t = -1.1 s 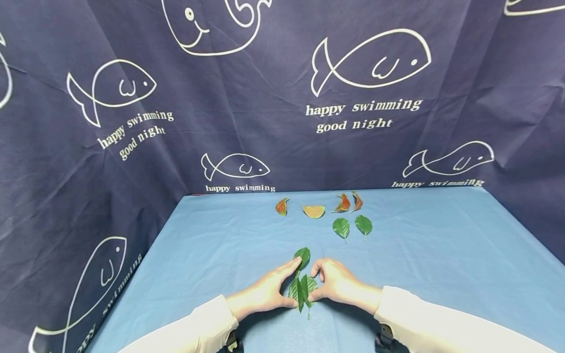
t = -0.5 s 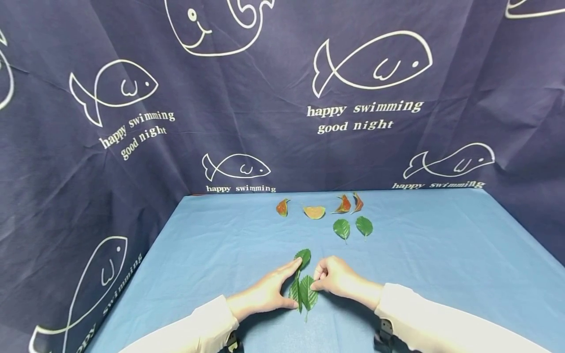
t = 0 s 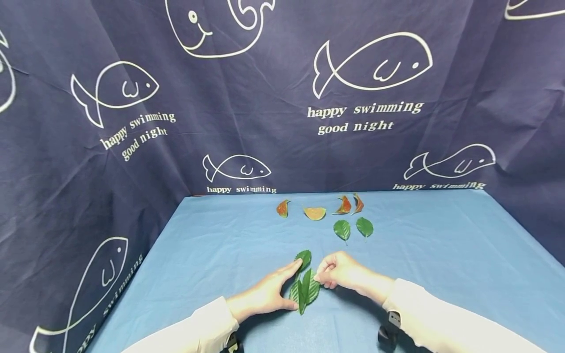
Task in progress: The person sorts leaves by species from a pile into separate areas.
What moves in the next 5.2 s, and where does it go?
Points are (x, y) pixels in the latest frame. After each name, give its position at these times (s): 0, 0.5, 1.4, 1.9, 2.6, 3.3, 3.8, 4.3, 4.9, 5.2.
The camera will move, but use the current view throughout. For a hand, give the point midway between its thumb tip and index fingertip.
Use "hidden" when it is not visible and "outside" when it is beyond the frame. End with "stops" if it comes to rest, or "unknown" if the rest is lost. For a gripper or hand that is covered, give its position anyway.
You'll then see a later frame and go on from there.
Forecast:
green serrated leaf: (310, 287) (314, 277) (318, 248) (324, 234) (327, 229) stops
right hand: (322, 281) (328, 272) (331, 246) (337, 231) (345, 222) (344, 219) (338, 221) (341, 221) (352, 248) (353, 259)

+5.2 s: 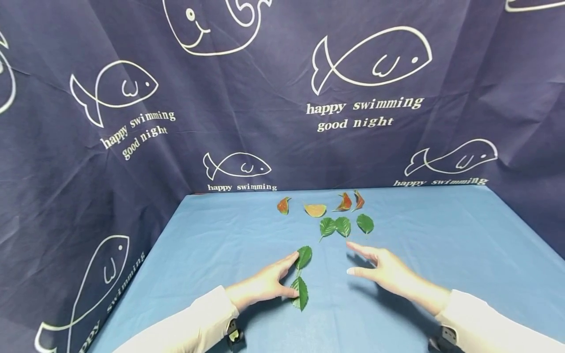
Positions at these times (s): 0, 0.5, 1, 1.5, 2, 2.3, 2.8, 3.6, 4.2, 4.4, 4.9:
green serrated leaf: (304, 257) (304, 257) (304, 257) (303, 257) (307, 258) (305, 258) (296, 249) (283, 227) (286, 224) (284, 227) (284, 229)
green serrated leaf: (300, 292) (300, 292) (300, 292) (300, 292) (303, 293) (308, 288) (311, 282) (313, 233) (308, 223) (306, 226) (303, 230)
left hand: (305, 273) (306, 274) (304, 274) (303, 262) (306, 263) (305, 261) (296, 247) (284, 231) stops
right hand: (353, 255) (330, 273) (310, 277) (310, 297) (314, 296) (317, 285) (319, 280) (324, 231) (320, 222) (318, 225) (314, 229)

